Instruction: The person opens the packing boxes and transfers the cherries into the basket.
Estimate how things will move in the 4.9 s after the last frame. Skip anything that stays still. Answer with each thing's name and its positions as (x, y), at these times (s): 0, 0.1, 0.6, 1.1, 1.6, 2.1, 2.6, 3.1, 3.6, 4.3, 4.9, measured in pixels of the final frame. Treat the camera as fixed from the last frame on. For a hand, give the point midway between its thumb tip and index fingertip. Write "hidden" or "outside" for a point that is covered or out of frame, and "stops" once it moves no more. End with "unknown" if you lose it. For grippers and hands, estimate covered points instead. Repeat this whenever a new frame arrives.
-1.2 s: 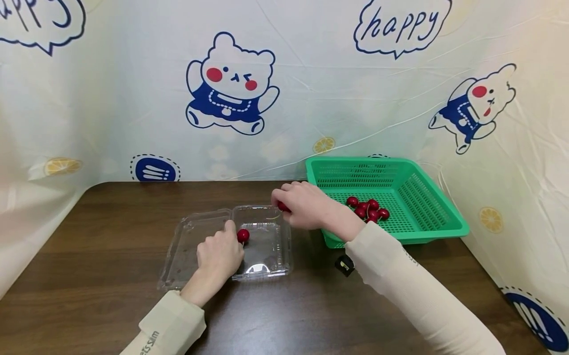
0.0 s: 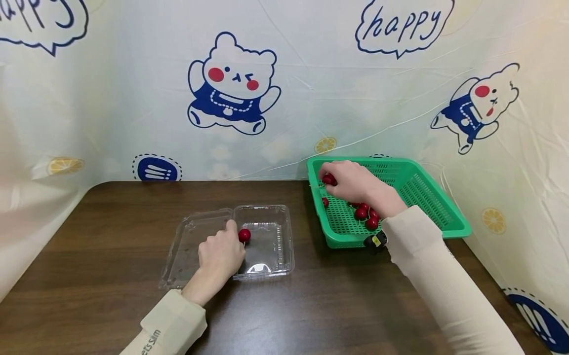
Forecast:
red cherry: (329, 179) (332, 178) (346, 179) (357, 185) (359, 201) (359, 206) (359, 208) (359, 209) (358, 210) hidden hidden
right hand: (315, 183) (319, 182) (334, 183) (345, 192) (350, 207) (349, 213) (349, 215) (351, 215) (352, 213) (346, 209) (339, 196)

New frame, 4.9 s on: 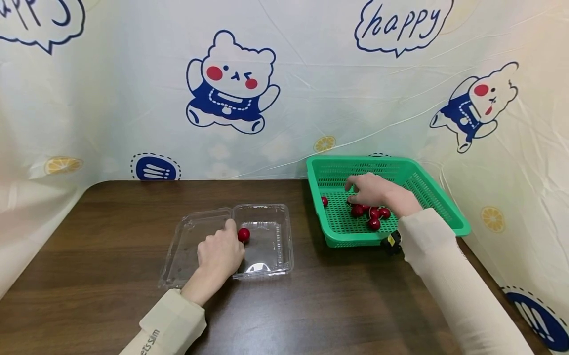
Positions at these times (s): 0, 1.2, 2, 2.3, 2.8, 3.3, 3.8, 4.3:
right hand: (338, 196) (281, 188) (248, 222) (240, 233) (237, 240) (238, 242) stops

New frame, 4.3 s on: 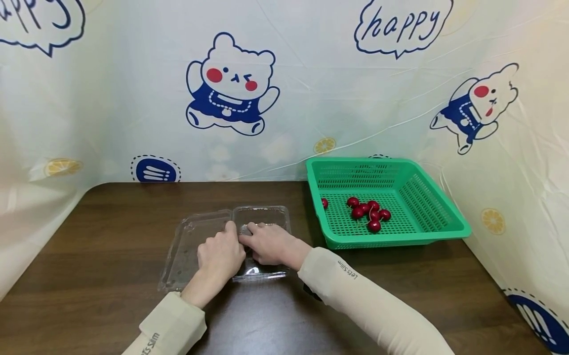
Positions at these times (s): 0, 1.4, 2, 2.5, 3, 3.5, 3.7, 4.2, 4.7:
red cherry: hidden hidden (278, 208) (293, 197) (306, 185) (322, 180) (329, 179) (342, 178) (353, 184)
right hand: (240, 247) (257, 228) (269, 211) (282, 201) (293, 190) (309, 184) (315, 183) (329, 181) (340, 188)

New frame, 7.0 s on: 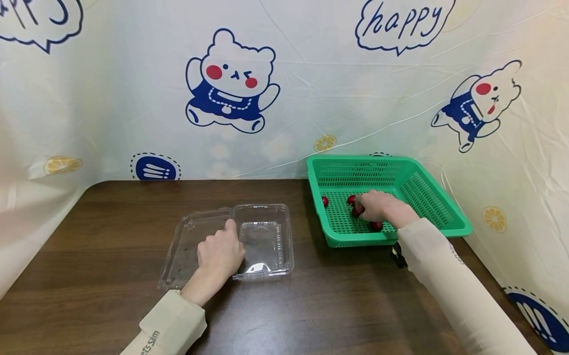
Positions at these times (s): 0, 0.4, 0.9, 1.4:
right hand: (354, 213) (352, 213) (344, 208) (337, 205)

